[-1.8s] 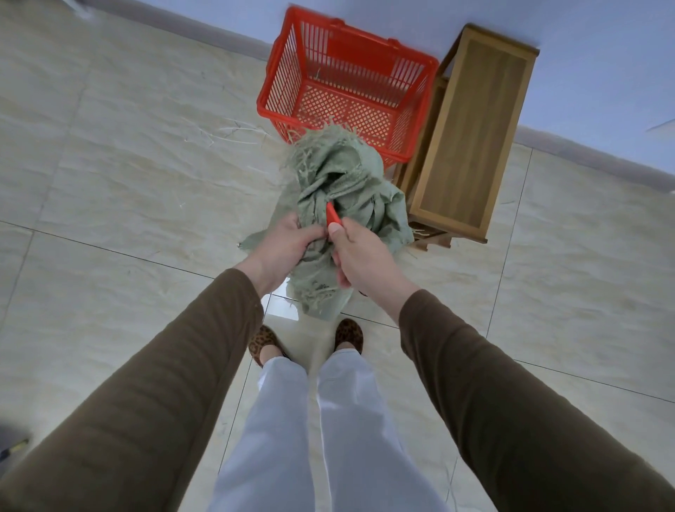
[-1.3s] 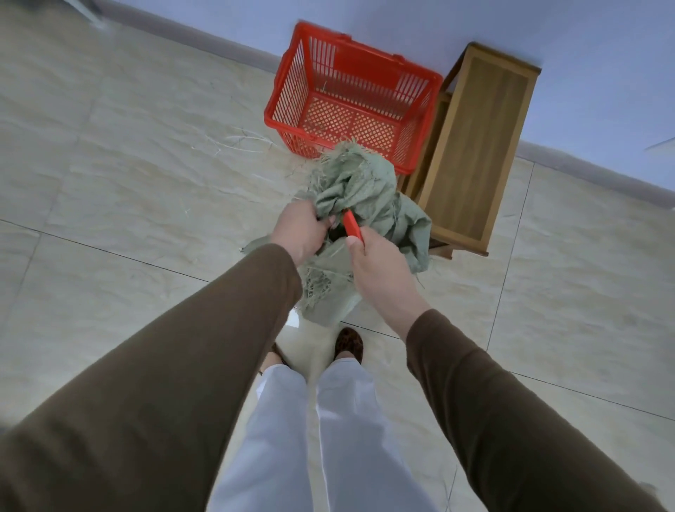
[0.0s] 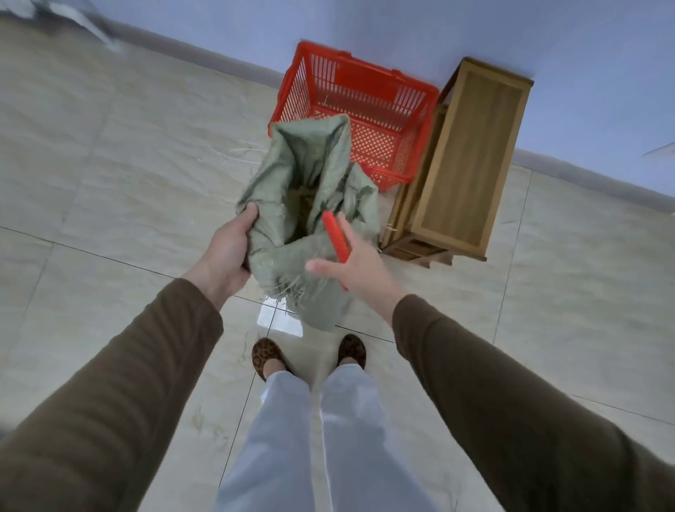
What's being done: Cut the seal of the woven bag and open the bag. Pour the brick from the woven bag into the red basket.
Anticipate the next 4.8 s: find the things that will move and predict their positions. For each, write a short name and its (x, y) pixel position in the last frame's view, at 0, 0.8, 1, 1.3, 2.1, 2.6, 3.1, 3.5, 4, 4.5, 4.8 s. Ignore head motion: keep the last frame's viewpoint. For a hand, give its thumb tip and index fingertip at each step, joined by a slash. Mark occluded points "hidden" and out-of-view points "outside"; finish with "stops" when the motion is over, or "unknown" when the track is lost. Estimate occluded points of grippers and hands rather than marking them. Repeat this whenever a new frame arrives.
green woven bag: (306, 216) (262, 209) (195, 171) outside outside outside outside outside outside outside outside
red utility knife: (336, 236) (307, 104) outside hidden outside outside (431, 44) (397, 142) (465, 117) outside outside
left hand: (258, 206)/(283, 216) (235, 122)/(268, 122) (157, 228)/(165, 192) (188, 261)/(172, 211) outside outside outside outside outside outside outside
right hand: (304, 263)/(335, 215) (253, 145)/(275, 152) outside/(236, 19) unknown

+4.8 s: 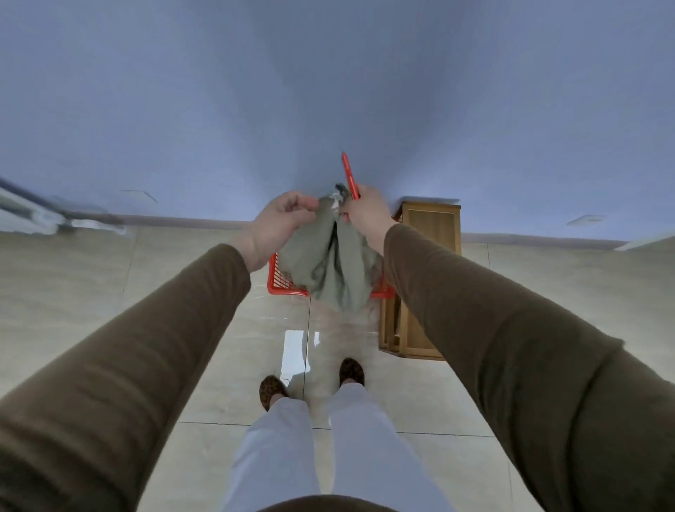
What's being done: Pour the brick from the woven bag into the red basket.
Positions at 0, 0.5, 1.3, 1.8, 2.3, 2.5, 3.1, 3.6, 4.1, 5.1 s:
green woven bag: (332, 251) (331, 211) (327, 134) outside outside outside outside (326, 25) (348, 146) (365, 144)
red utility knife: (350, 177) (364, 91) outside hidden hidden hidden hidden hidden outside outside
left hand: (312, 217)/(317, 212) (311, 199)/(284, 161) (351, 62)/outside outside unknown
right hand: (338, 203)/(334, 195) (357, 136)/(340, 132) outside unknown

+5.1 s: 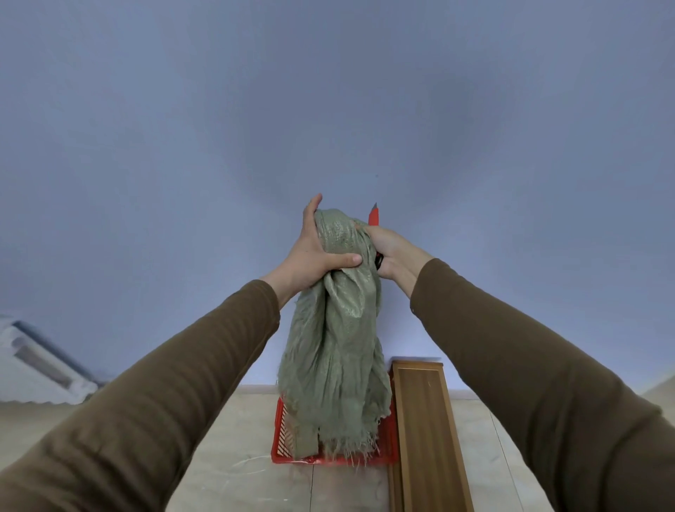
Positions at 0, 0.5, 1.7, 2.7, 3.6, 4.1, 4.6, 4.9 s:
green woven bag: (337, 333) (344, 330) (360, 327) (340, 323) (341, 329) (351, 308) (362, 335) (405, 377)
red utility knife: (374, 222) (365, 214) (377, 233) (372, 237) (376, 253) (394, 255) (413, 308) (464, 369)
left hand: (360, 261)/(326, 201) (333, 205)/(330, 226) (350, 262)/(313, 216) (350, 269)/(309, 228) (333, 254)/(306, 256) (360, 298)/(322, 265) (366, 314)/(342, 310) (428, 413)/(360, 327)
right hand: (344, 229)/(334, 236) (331, 240)/(344, 207) (341, 237)/(341, 248) (340, 246)/(346, 234) (345, 288)/(361, 248) (367, 258)/(386, 258) (379, 327)/(398, 308) (428, 370)/(443, 358)

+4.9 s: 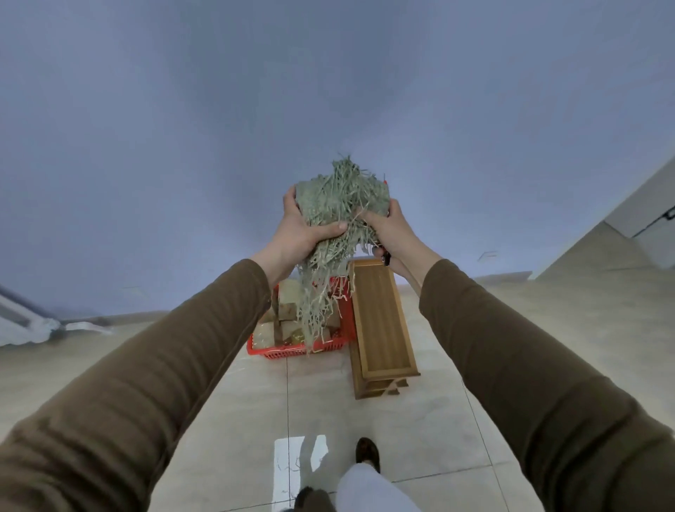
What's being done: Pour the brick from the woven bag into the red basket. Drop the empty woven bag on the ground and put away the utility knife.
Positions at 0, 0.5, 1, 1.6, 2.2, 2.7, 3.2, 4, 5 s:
green woven bag: (340, 216) (475, 248) (539, 254) (559, 242) (523, 252) (490, 281) (469, 296) (472, 298) (475, 294)
red utility knife: (386, 206) (538, 300) (609, 293) (627, 243) (563, 241) (529, 279) (494, 289) (506, 288) (530, 253)
left hand: (354, 227)/(301, 185) (511, 271)/(470, 230) (589, 267)/(546, 234) (592, 246)/(562, 232) (556, 246)/(533, 244) (502, 278)/(489, 276) (476, 290)/(469, 288) (477, 296)/(462, 293) (537, 259)/(540, 269)
right hand: (357, 207)/(372, 204) (516, 254)/(527, 252) (588, 255)/(590, 258) (607, 238)/(608, 237) (558, 253)/(552, 241) (518, 265)/(514, 273) (491, 290)/(486, 285) (504, 288)/(507, 292) (528, 255)/(522, 255)

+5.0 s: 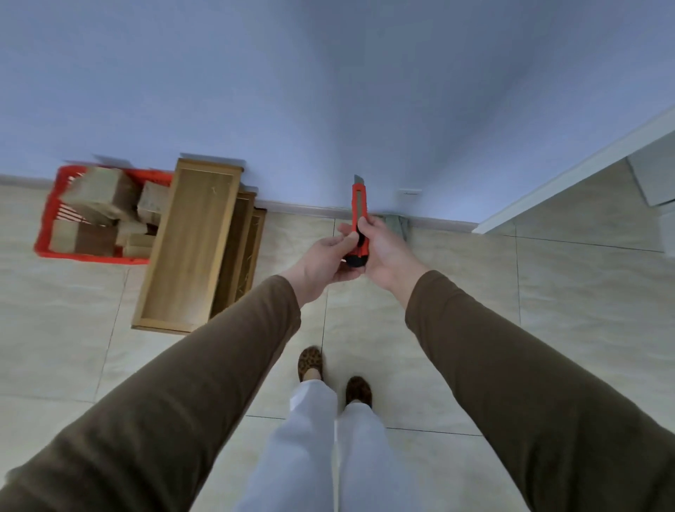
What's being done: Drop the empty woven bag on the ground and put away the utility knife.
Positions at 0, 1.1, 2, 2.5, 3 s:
red utility knife: (360, 220) (102, 300) (93, 279) (151, 283) (162, 286)
left hand: (356, 236)/(363, 252) (76, 336)/(72, 332) (60, 281)/(64, 273) (127, 282)/(125, 275) (140, 285)/(136, 279)
right hand: (360, 221)/(352, 219) (105, 302)/(108, 293) (105, 283)/(110, 282) (159, 285)/(163, 288) (171, 290)/(171, 295)

